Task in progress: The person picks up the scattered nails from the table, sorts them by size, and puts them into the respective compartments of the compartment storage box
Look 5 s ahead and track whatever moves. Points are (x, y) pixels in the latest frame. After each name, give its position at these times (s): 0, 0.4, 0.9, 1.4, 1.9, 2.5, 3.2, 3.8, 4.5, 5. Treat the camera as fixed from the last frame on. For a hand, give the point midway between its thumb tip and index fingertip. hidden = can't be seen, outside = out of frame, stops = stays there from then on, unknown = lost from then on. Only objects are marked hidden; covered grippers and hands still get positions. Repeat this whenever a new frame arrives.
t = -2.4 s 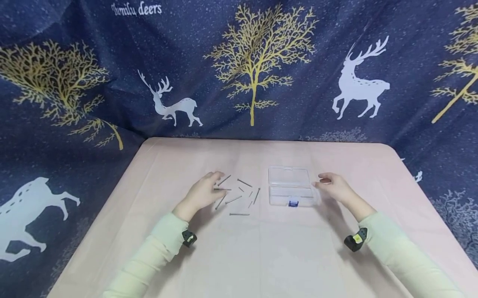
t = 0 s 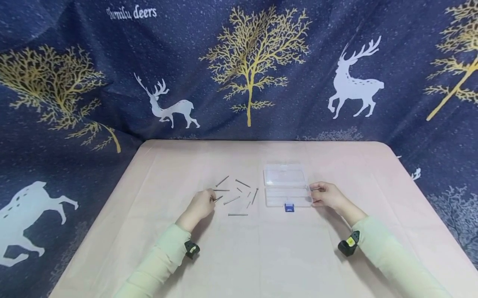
long metal nail: (218, 199) (220, 196) (233, 197) (246, 191) (259, 187) (276, 184) (276, 191) stops
left hand: (213, 202) (214, 200) (225, 195) (239, 189) (251, 184) (267, 182) (266, 179) (257, 182) (257, 191) (258, 191)

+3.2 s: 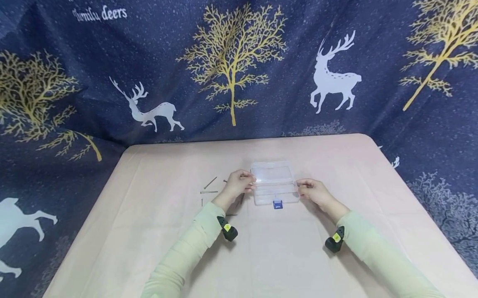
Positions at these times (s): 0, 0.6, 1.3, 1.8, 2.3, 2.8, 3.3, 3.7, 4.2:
long metal nail: (243, 196) (243, 196) (243, 197) hidden hidden hidden (237, 194) (239, 189) (251, 184)
left hand: (253, 178) (244, 181) (245, 190) (245, 190) (244, 191) (241, 188) (234, 185) (234, 183) (243, 179)

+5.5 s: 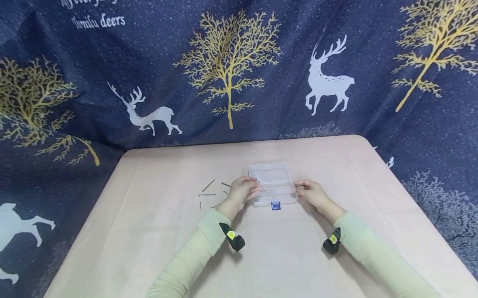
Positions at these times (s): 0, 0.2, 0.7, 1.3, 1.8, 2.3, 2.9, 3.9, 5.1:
left hand: (257, 182) (257, 179) (243, 187) (224, 207) (219, 219) (216, 219) (215, 224) (211, 223) (223, 221)

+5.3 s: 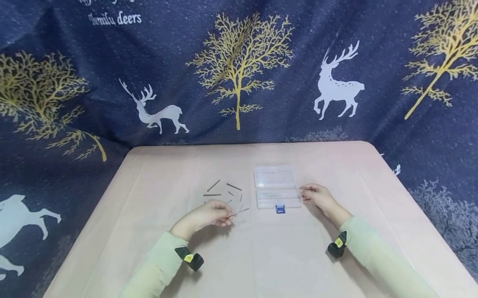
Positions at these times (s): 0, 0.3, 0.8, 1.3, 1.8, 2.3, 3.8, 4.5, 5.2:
long metal nail: (240, 212) (246, 202) (256, 189) (264, 189) (265, 190) (267, 193) stops
left hand: (231, 217) (237, 208) (248, 192) (256, 187) (260, 187) (262, 186) (229, 189) (228, 189) (226, 185)

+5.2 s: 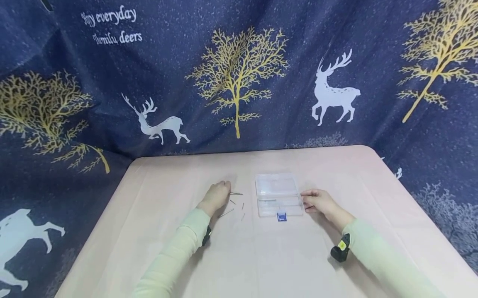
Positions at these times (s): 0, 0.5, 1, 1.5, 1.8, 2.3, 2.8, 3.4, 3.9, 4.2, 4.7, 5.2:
long metal nail: (236, 194) (236, 194) (234, 195) (233, 194) (234, 195) (232, 194) (232, 192) (248, 187) (260, 190) (268, 192) (270, 196) (267, 199)
left hand: (227, 193) (228, 197) (224, 197) (222, 197) (225, 197) (224, 197) (224, 190) (240, 186) (253, 190) (260, 192) (266, 193) (262, 191)

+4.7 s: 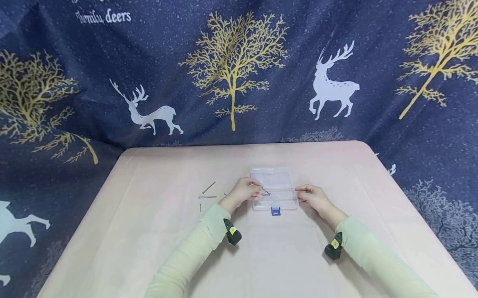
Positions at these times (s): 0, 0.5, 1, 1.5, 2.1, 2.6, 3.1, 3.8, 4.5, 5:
long metal nail: (209, 187) (209, 187) hidden hidden (209, 185) (209, 186) (207, 185) (207, 186) (218, 186) (227, 187)
left hand: (261, 188) (257, 186) (239, 177) (214, 177) (204, 189) (201, 192) (201, 192) (199, 193) (210, 188) (219, 187)

